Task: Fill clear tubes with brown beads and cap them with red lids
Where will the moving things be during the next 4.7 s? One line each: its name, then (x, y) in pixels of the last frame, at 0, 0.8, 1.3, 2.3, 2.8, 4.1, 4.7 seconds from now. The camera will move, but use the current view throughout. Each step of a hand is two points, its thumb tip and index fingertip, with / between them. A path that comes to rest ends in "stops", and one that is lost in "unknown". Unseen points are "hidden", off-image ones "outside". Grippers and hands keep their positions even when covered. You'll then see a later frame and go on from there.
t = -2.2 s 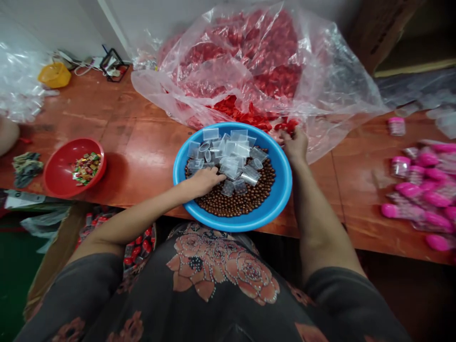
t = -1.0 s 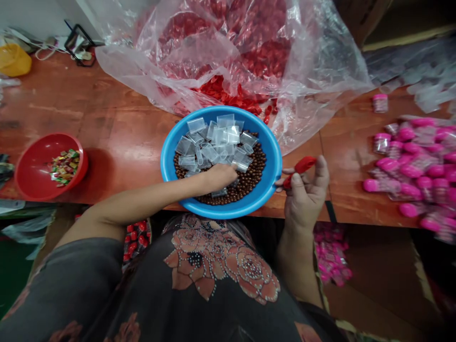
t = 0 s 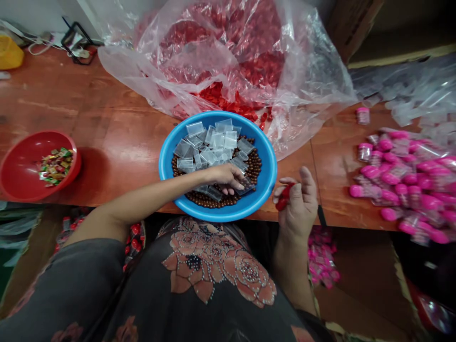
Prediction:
clear plastic tube: (244, 187) (211, 180) (216, 176) (210, 182) (210, 183) (211, 178) (210, 187)
red plastic lid: (284, 197) (236, 171) (229, 177) (216, 180) (213, 170) (211, 168) (209, 177)
left hand: (243, 189)/(249, 186) (211, 185)/(221, 178) (214, 183)/(222, 176) (209, 184)/(216, 175) (205, 160)/(217, 174) (212, 171)/(214, 154) (205, 162)/(211, 151)
right hand: (294, 184)/(300, 169) (231, 160)/(227, 145) (226, 172)/(225, 152) (218, 185)/(208, 161) (206, 189)/(209, 163) (205, 190)/(211, 161) (200, 199)/(204, 170)

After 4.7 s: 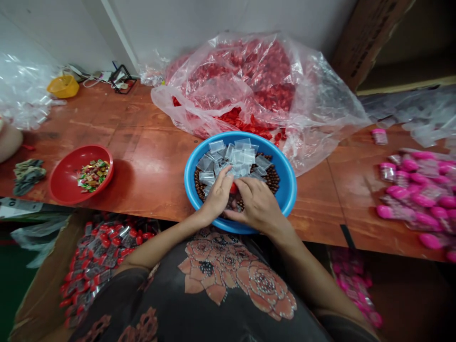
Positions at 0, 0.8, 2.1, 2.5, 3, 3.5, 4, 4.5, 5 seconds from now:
clear plastic tube: hidden hidden (236, 202) (239, 197) (251, 202) (255, 200) (263, 197) (267, 191) (241, 192)
red plastic lid: hidden hidden (324, 195) (314, 207) (307, 210) (304, 208) (302, 210) (314, 200) (262, 172)
right hand: (224, 208)/(229, 181) (311, 153)/(309, 147) (330, 191)/(335, 191) (314, 210)/(320, 202) (306, 213)/(308, 201) (308, 210)/(310, 200) (303, 211)/(306, 203) (312, 197)/(313, 187) (261, 179)/(261, 161)

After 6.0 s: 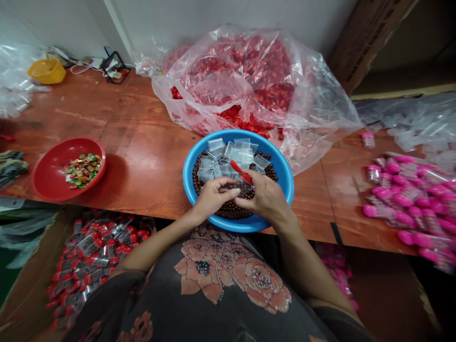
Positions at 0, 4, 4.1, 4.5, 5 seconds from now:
clear plastic tube: (242, 191) (144, 177) stops
red plastic lid: (242, 174) (148, 170) stops
clear plastic tube: hidden (237, 200) (241, 199) (247, 198) (253, 198)
red plastic lid: hidden (296, 141) (298, 142) (304, 151) (324, 165)
left hand: (242, 191)/(242, 183) (239, 206)/(236, 204) (244, 206)/(242, 203) (249, 205)/(250, 201) (253, 204)/(254, 200)
right hand: (236, 193)/(242, 170) (288, 148)/(294, 149) (291, 149)/(298, 148) (300, 156)/(311, 150) (313, 172)/(326, 161)

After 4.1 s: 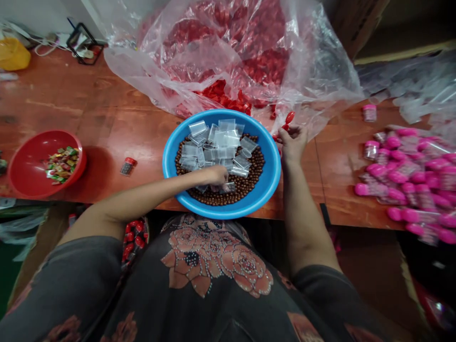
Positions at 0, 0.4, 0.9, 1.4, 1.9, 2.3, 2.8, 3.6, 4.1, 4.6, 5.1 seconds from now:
clear plastic tube: (227, 186) (233, 184) (239, 185) (247, 178) (231, 174) (223, 174) (221, 175) (215, 176) (217, 177) (219, 182) (220, 181)
red plastic lid: (288, 121) (293, 130) (310, 144) (309, 152) (265, 154) (237, 166) (227, 163) (218, 165) (226, 166) (221, 169) (222, 168)
left hand: (229, 193)/(228, 190) (235, 191)/(237, 187) (238, 190)/(240, 186) (242, 187)/(243, 177) (227, 183)/(228, 169) (223, 182)/(232, 169) (215, 160)/(226, 164) (208, 154)/(226, 150) (221, 164)/(230, 159) (209, 153)/(227, 158) (215, 157)/(223, 155)
right hand: (280, 129)/(288, 128) (288, 137)/(301, 128) (298, 153)/(313, 140) (297, 160)/(311, 145) (254, 163)/(271, 137) (233, 169)/(234, 162) (214, 185)/(221, 158) (211, 191)/(215, 161) (212, 197)/(218, 150) (208, 191)/(211, 155) (210, 188)/(211, 162)

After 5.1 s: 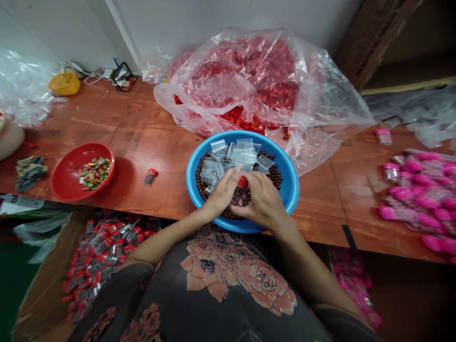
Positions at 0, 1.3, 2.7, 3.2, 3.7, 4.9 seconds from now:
clear plastic tube: (240, 195) (165, 166) stops
red plastic lid: (242, 182) (167, 159) stops
clear plastic tube: hidden (265, 180) (252, 197) (265, 195) (260, 184) (235, 189)
left hand: (240, 171)/(245, 170) (261, 191)/(265, 196) (254, 199)/(254, 200) (262, 202)/(262, 195) (261, 195)/(263, 182) (235, 185)/(243, 184)
right hand: (233, 200)/(236, 176) (311, 158)/(305, 164) unknown

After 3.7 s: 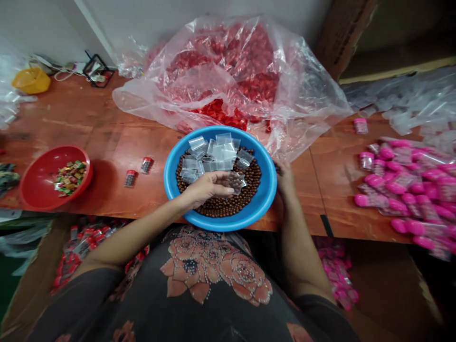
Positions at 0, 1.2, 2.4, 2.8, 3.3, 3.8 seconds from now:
clear plastic tube: (234, 181) (213, 188) (214, 187) (220, 190) (217, 197) (225, 187)
red plastic lid: hidden (217, 165) (221, 180) (221, 179) (216, 186) (224, 184)
left hand: (234, 194)/(239, 180) (208, 185)/(217, 183) (210, 190)/(218, 176) (213, 188)/(220, 176) (208, 177)/(223, 173) (219, 180)/(227, 174)
right hand: (269, 164)/(269, 157) (222, 175)/(217, 162) (222, 190)/(215, 174) (207, 196)/(219, 180) (204, 207)/(211, 185) (209, 208)/(216, 171)

